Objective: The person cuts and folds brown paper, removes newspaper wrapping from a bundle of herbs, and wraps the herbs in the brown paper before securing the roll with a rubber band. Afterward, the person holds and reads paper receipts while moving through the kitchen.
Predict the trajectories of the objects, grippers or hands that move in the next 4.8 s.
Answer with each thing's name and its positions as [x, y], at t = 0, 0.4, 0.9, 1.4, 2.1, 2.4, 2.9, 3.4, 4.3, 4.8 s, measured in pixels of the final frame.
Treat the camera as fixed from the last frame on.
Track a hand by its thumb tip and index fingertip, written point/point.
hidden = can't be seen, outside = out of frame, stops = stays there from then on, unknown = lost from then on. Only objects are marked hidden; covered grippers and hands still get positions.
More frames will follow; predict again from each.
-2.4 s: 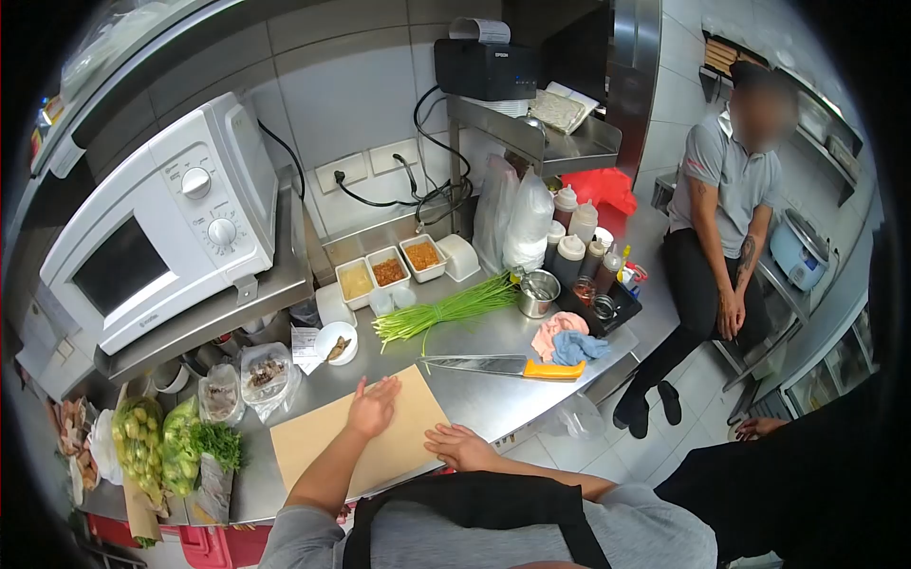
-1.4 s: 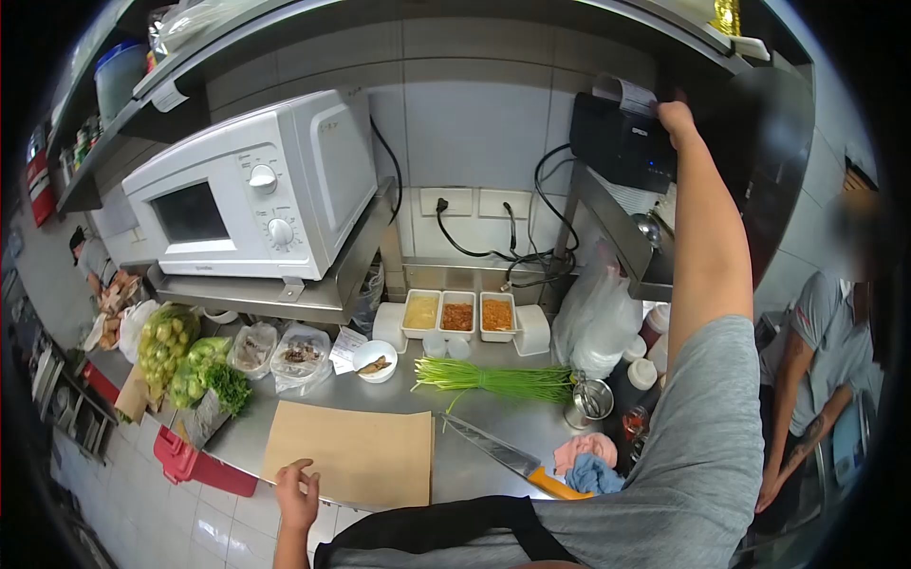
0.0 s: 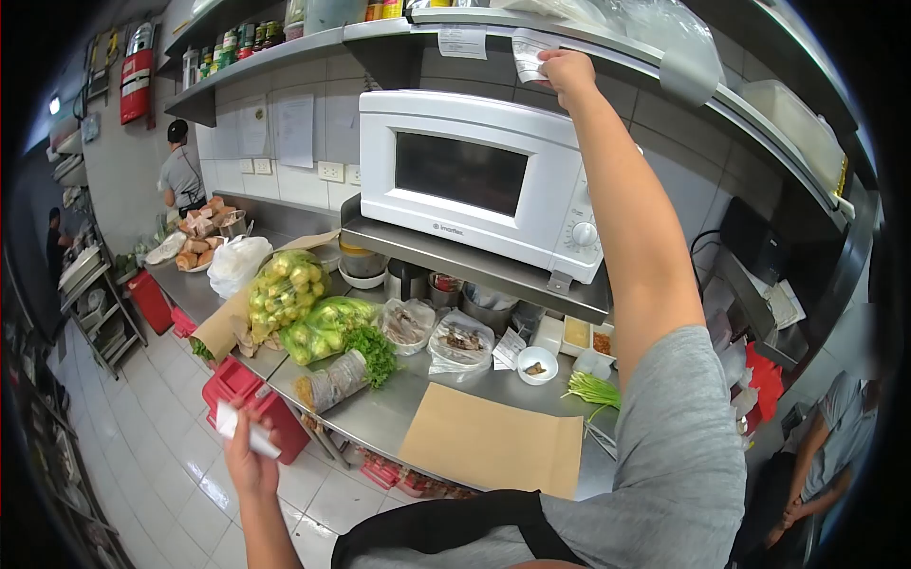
white paper receipt: [532, 58] [515, 51] [562, 60] hidden hidden hidden hidden hidden hidden hidden
white paper receipt: [246, 430] [258, 420] [509, 471] [562, 552] outside outside hidden hidden hidden hidden
left hand: [239, 412]/[239, 398] [250, 408]/[249, 391] [518, 476]/[530, 451] [575, 552]/[575, 538] [514, 538]/[519, 534] [448, 542]/[447, 558] [481, 535]/[495, 528] [491, 519]/[525, 495] [543, 445]/[533, 409] [546, 454]/[548, 440]
right hand: [538, 66]/[535, 55] [526, 63]/[538, 43] [749, 483]/[771, 460] outside/[625, 551] outside outside unknown

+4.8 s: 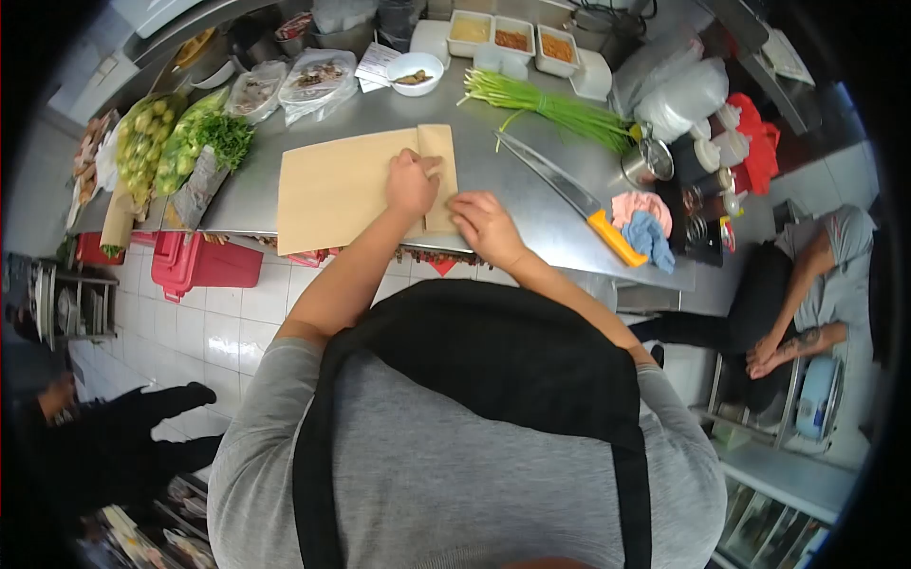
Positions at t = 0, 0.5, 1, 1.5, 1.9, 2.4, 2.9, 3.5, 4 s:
brown paper bag: [366, 188] [367, 190] [371, 195] [378, 197] [381, 194] [380, 190] [387, 189] [390, 187] [387, 199]
large knife with orange handle: [574, 196] [574, 196] [574, 196] [574, 196] [574, 196] [577, 195] [584, 241] [482, 270] [471, 264]
left hand: [437, 178]/[437, 160] [443, 202]/[463, 181] [440, 154]/[456, 132] [434, 154]/[453, 132] [437, 155]/[449, 132] [422, 225]/[447, 153] [434, 194]/[447, 191] [452, 189]/[460, 190] [453, 222]/[447, 159]
right hand: [459, 220]/[456, 207] [466, 230]/[459, 222] [466, 169]/[469, 166] [454, 180]/[474, 176] [470, 262]/[485, 249] [600, 242]/[607, 210] [592, 310]/[601, 285] [483, 320]/[487, 291] [461, 298]/[468, 267]

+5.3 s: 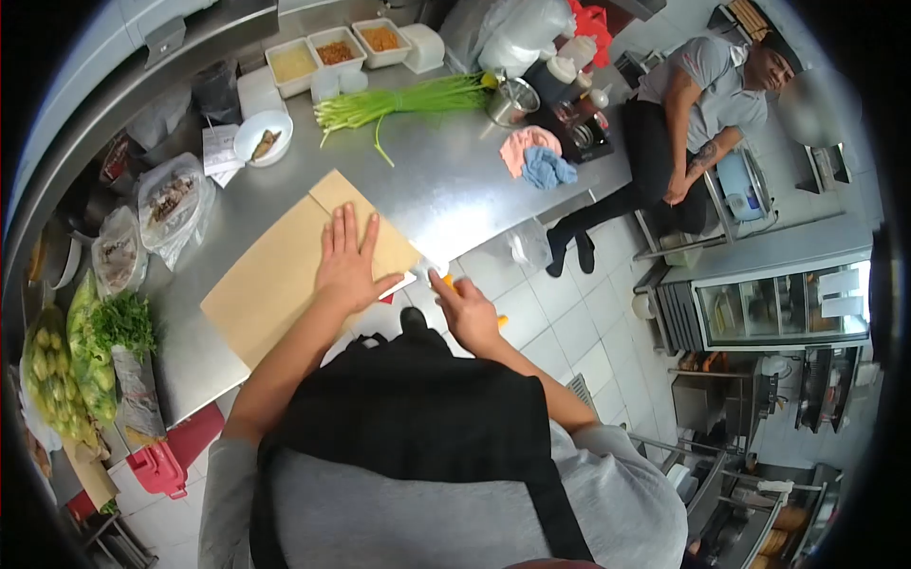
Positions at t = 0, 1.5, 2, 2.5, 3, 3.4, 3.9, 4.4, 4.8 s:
large knife with orange handle: [434, 275] [393, 223] [394, 208] [461, 174] [488, 170] stops
narrow brown paper strip: hidden hidden hidden [377, 229] [365, 212] [476, 200] [450, 247] [492, 302] [427, 408]
right hand: [442, 303]/[435, 275] [430, 272]/[420, 248] [427, 243]/[418, 220] [508, 218]/[501, 194] [384, 274]/[371, 226] [496, 238]/[489, 212] [482, 307]/[482, 274] [531, 316]/[532, 309] [449, 404]/[436, 399]

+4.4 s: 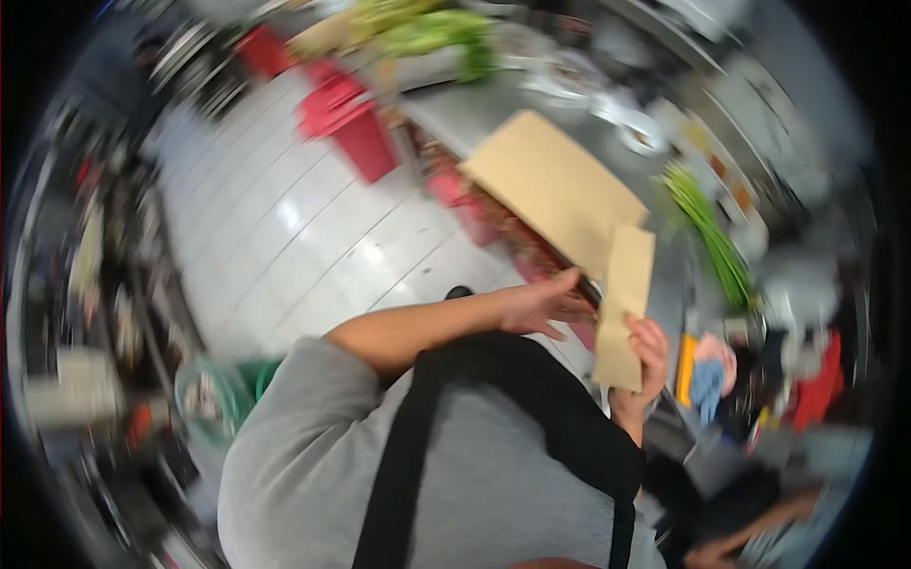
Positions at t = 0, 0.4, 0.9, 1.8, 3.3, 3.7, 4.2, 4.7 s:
narrow brown paper strip: [623, 306] [492, 296] [483, 284] hidden hidden hidden hidden hidden
left hand: [576, 274]/[586, 280] [492, 294]/[493, 255] [426, 225]/[448, 265] [301, 379]/[312, 377] [548, 204]/[554, 172] [516, 164]/[493, 137] [473, 162]/[468, 139] [568, 245]/[578, 192]
right hand: [625, 345]/[633, 340] [500, 319]/[504, 302] [491, 332]/[502, 290] [371, 340]/[366, 310] [612, 257]/[636, 239] [605, 275]/[618, 253] [751, 332]/[766, 315] [639, 256]/[653, 242]

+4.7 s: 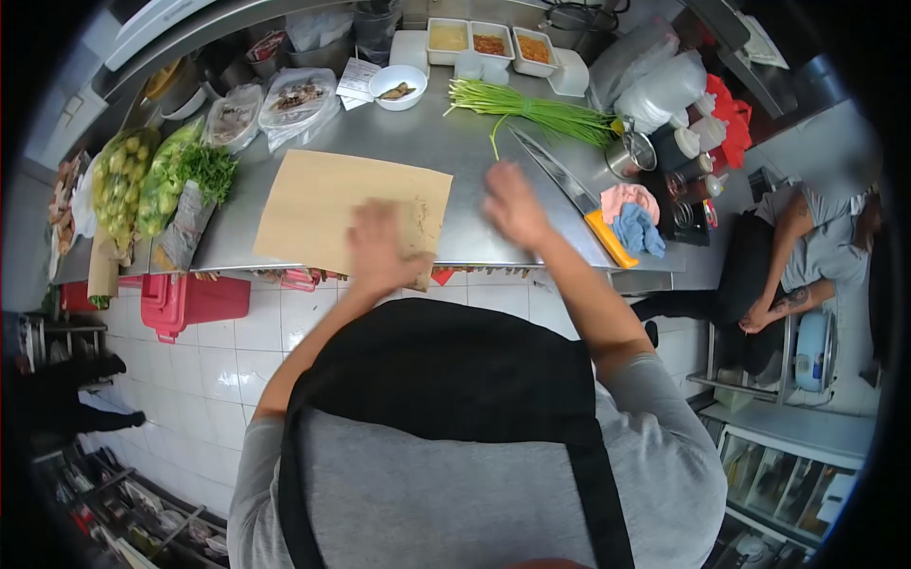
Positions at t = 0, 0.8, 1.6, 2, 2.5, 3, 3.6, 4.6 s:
brown paper bag: [354, 216] [332, 232] [331, 228] [334, 226] [380, 207] [417, 194] [534, 154] [417, 216]
left hand: [423, 257]/[390, 207] [403, 261]/[389, 243] [395, 258]/[384, 238] [397, 247]/[384, 230] [380, 234]/[380, 218] [453, 296]/[465, 289] [443, 161]/[452, 157] [310, 199]/[296, 187]
right hand: [488, 201]/[489, 177] [407, 235]/[399, 231] [400, 228]/[401, 228] [408, 227]/[407, 229] [662, 73]/[681, 30] [428, 160]/[414, 159] [556, 280]/[537, 249] [462, 262]/[467, 239]

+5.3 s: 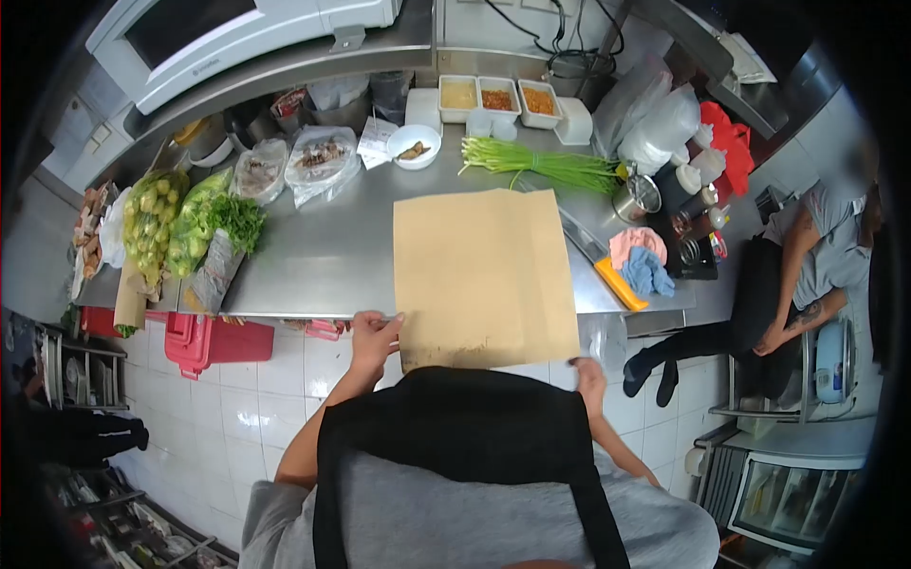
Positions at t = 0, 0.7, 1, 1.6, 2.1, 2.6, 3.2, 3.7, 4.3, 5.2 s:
brown paper bag: [484, 279] [350, 255] [337, 274] [335, 272] [336, 268] [331, 267] [328, 267] [358, 282] hidden hidden
large knife with orange handle: [591, 253] [591, 253] [591, 253] [593, 264] [524, 343] [509, 354] [491, 342] [488, 333] [515, 333] [531, 204]
left hand: [400, 316]/[380, 315] [294, 337]/[285, 302] [292, 347]/[277, 318] [409, 326]/[407, 283] [402, 322]/[401, 284] [399, 321]/[397, 286] [396, 315]/[395, 279] [397, 353]/[399, 346] unknown
right hand: [574, 365]/[574, 367] [468, 289]/[461, 272] [537, 334]/[535, 295] [616, 308]/[626, 295] [561, 376]/[577, 359] [548, 386]/[563, 374] [521, 379]/[538, 366] [506, 365]/[521, 350] [520, 350]/[533, 333] [557, 247]/[569, 234]

